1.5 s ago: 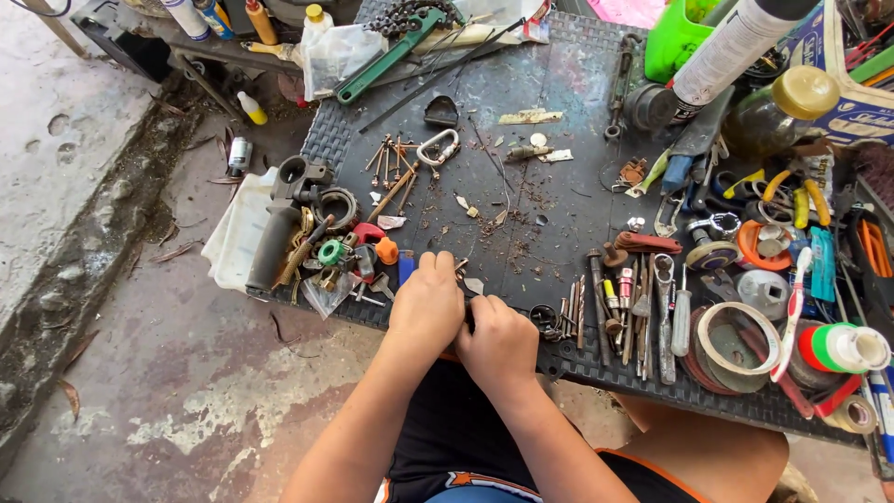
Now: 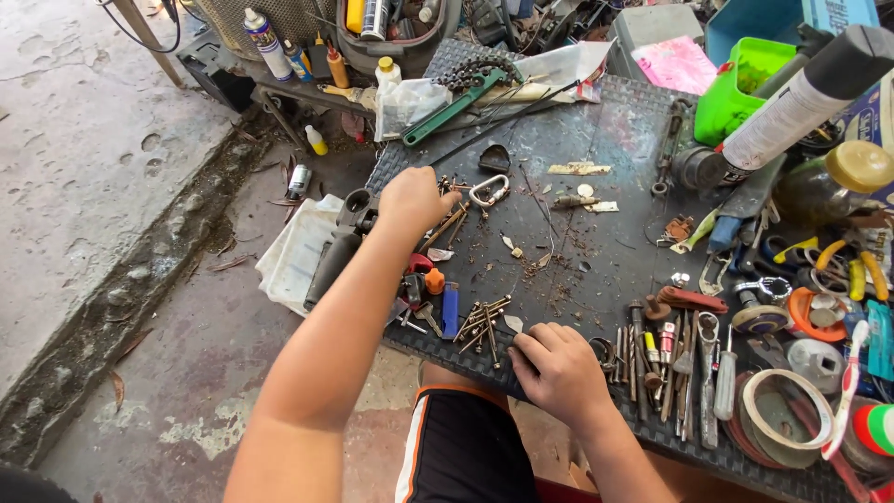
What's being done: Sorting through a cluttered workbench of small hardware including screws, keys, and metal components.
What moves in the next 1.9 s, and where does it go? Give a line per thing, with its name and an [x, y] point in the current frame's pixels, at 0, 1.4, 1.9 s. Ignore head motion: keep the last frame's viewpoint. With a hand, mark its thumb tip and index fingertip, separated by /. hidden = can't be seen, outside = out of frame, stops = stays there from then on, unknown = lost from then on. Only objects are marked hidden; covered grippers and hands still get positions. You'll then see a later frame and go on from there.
small bunch of long screws: [448, 187] hidden [506, 306]
left hand: [461, 194]/[427, 196] [475, 244]/[481, 248] [481, 329]/[485, 328]

